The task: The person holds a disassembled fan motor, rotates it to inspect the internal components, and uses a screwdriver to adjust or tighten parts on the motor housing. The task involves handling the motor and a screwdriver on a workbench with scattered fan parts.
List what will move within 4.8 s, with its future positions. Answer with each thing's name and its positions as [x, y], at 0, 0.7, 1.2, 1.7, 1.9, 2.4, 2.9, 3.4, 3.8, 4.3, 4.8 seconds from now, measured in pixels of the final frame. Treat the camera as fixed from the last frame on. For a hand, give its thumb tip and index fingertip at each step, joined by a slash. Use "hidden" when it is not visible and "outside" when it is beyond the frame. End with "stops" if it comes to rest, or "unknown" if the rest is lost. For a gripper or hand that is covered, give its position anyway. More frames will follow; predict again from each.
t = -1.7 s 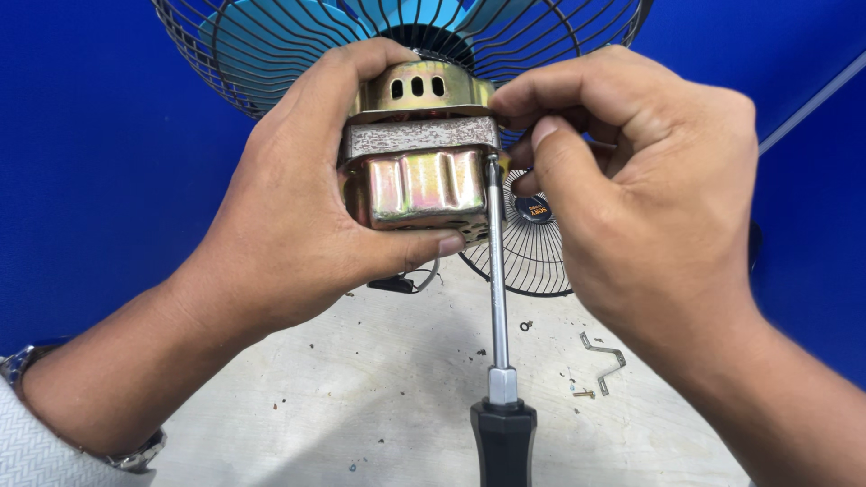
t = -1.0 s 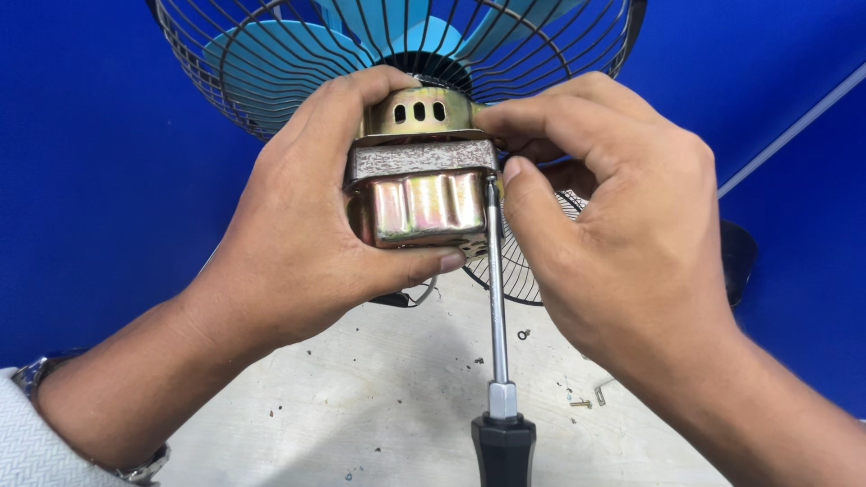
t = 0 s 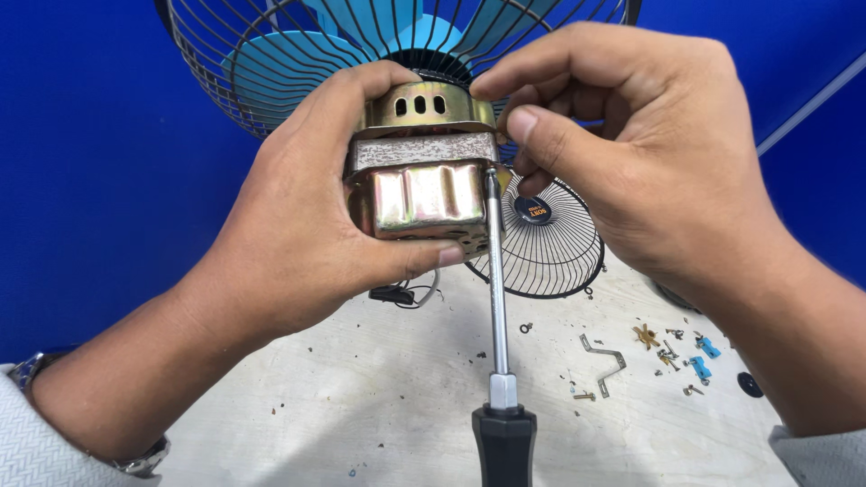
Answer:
left hand: [460, 253]/[412, 85] [466, 254]/[417, 85] [468, 252]/[419, 85] [466, 255]/[421, 82] [466, 253]/[421, 84] [468, 252]/[423, 85] [470, 252]/[425, 83] [467, 251]/[426, 82] [451, 251]/[415, 73] [435, 249]/[405, 70] [447, 250]/[410, 68]
right hand: [515, 122]/[491, 111] [501, 134]/[492, 117] [514, 140]/[493, 108] [510, 140]/[497, 120] [511, 135]/[498, 115] [509, 134]/[499, 118] [513, 127]/[501, 107] [519, 135]/[503, 119] [515, 134]/[498, 122] [501, 134]/[470, 91] [514, 145]/[502, 111]

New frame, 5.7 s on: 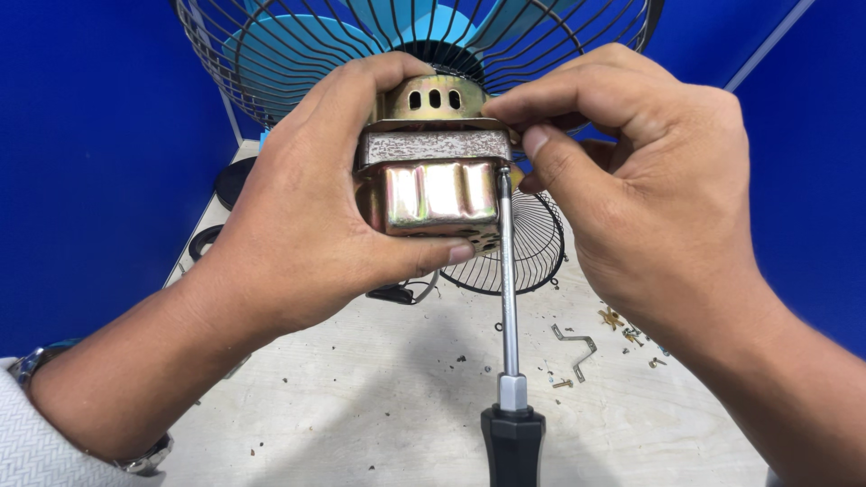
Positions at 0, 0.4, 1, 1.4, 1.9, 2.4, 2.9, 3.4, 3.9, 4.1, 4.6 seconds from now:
right hand: [533, 125]/[499, 108] [529, 114]/[503, 98] [525, 123]/[509, 110] [522, 121]/[505, 113] [521, 126]/[506, 109] [532, 130]/[504, 106] [530, 128]/[501, 114] [520, 141]/[497, 112] [517, 131]/[505, 106] [520, 131]/[499, 109] [524, 134]/[496, 107]

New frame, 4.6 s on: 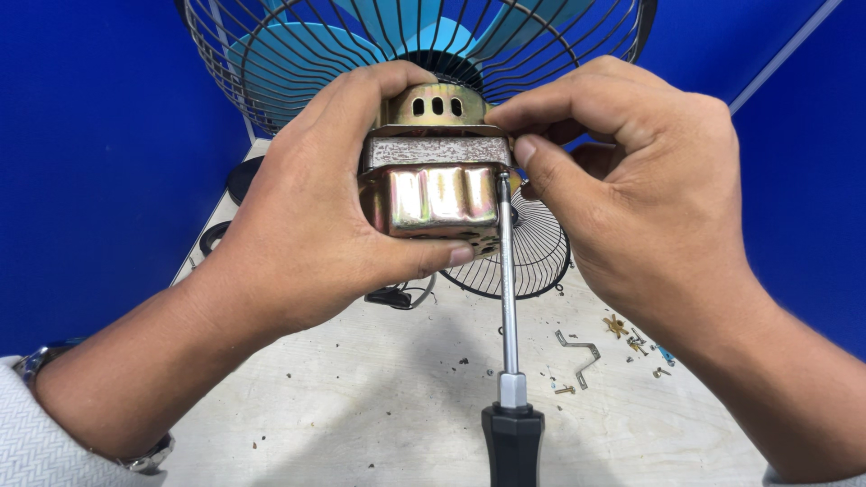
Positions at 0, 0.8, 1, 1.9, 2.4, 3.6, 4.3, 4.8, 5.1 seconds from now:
left hand: [472, 253]/[427, 87] [470, 250]/[425, 86] [471, 251]/[426, 85] [465, 250]/[420, 87] [467, 252]/[423, 85] [472, 241]/[434, 71] stops
right hand: [525, 139]/[497, 114] [515, 139]/[505, 120] [516, 139]/[510, 121] [513, 137]/[502, 113] [512, 131]/[506, 116] [517, 101]/[515, 124] [520, 104]/[505, 128] [518, 106]/[510, 123] [522, 104]/[513, 120]

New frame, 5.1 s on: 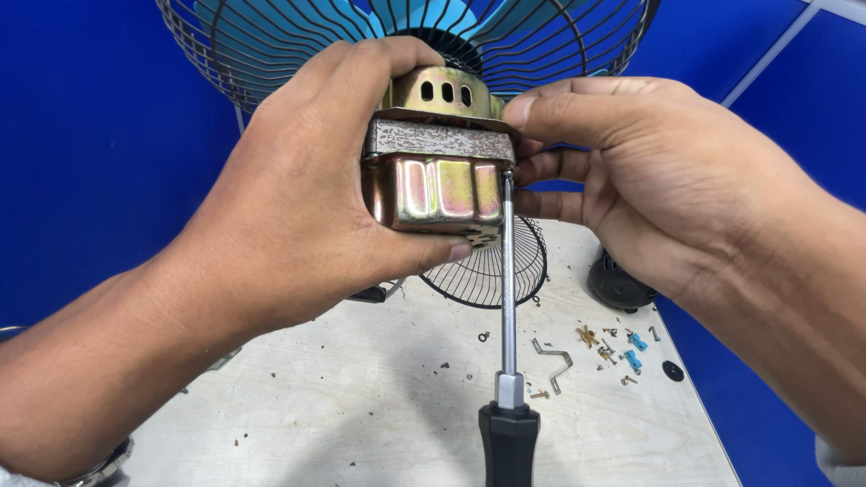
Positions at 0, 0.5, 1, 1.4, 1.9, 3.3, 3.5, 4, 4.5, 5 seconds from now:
right hand: [515, 105]/[504, 121] [520, 105]/[499, 123] [532, 125]/[504, 127] [523, 135]/[504, 120] [523, 142]/[515, 117] [524, 149]/[510, 126] [524, 143]/[505, 114] [516, 123]/[502, 126] [514, 118]/[493, 124] [517, 143]/[502, 119]

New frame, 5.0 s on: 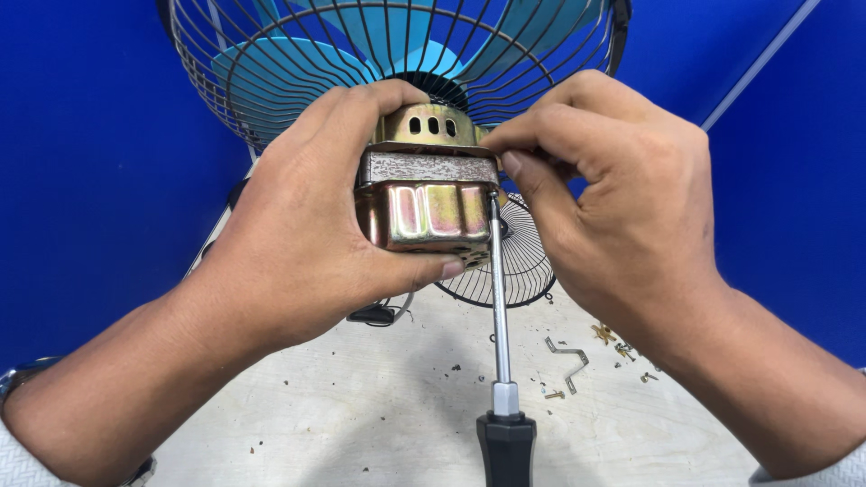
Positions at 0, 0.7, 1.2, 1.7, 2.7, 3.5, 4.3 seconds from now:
fan motor with attached wire guard and blue blades: [429, 168] [445, 156] [442, 153] [433, 153] [437, 152] [411, 177] [414, 180]
black-handled screwdriver: [505, 398] [505, 398] [505, 398] [505, 398] [505, 398] [505, 398] [514, 378]
left hand: [457, 262]/[420, 96] [467, 255]/[439, 87] [469, 252]/[440, 90] [463, 250]/[434, 87] [464, 252]/[436, 87] [438, 265]/[406, 111] [449, 258]/[393, 122]
right hand: [512, 156]/[497, 134] [530, 140]/[512, 128] [507, 108]/[511, 144] [533, 154]/[507, 132] [523, 161]/[495, 134] [493, 159]/[474, 139] outside/[525, 422]

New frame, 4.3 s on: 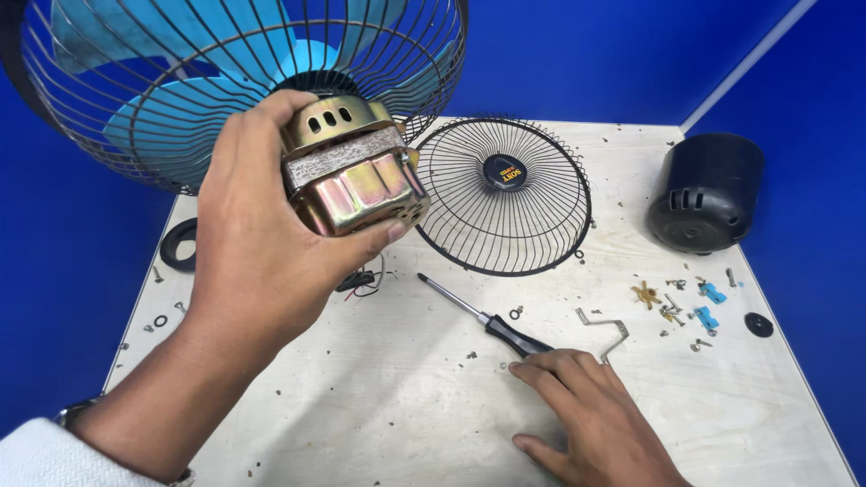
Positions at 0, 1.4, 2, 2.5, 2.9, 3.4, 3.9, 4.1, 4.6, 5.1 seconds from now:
fan motor with attached wire guard and blue blades: [344, 157] [346, 192] [343, 196] [341, 195] [342, 200] [337, 200] [339, 202] [346, 207] [352, 205] [341, 201]
black-handled screwdriver: [498, 327] [511, 304] [490, 310] [490, 306] [488, 311] [483, 315] [482, 314] [482, 317] [476, 319] [468, 316]
left hand: [398, 227]/[307, 102] [395, 252]/[306, 158] [393, 253]/[304, 160] [392, 254]/[304, 160] [390, 257]/[304, 161] [386, 255]/[302, 162] [391, 253]/[304, 161] [390, 261]/[307, 168] [390, 267]/[347, 154] [378, 267]/[359, 159]
right hand: [516, 434]/[515, 366] [560, 385]/[560, 337] [534, 393]/[533, 340] [522, 371]/[526, 348] [512, 351]/[505, 338] [523, 325]/[494, 349] [507, 321]/[480, 352] [486, 340]/[485, 365] [473, 352]/[483, 368] [463, 341]/[474, 357]

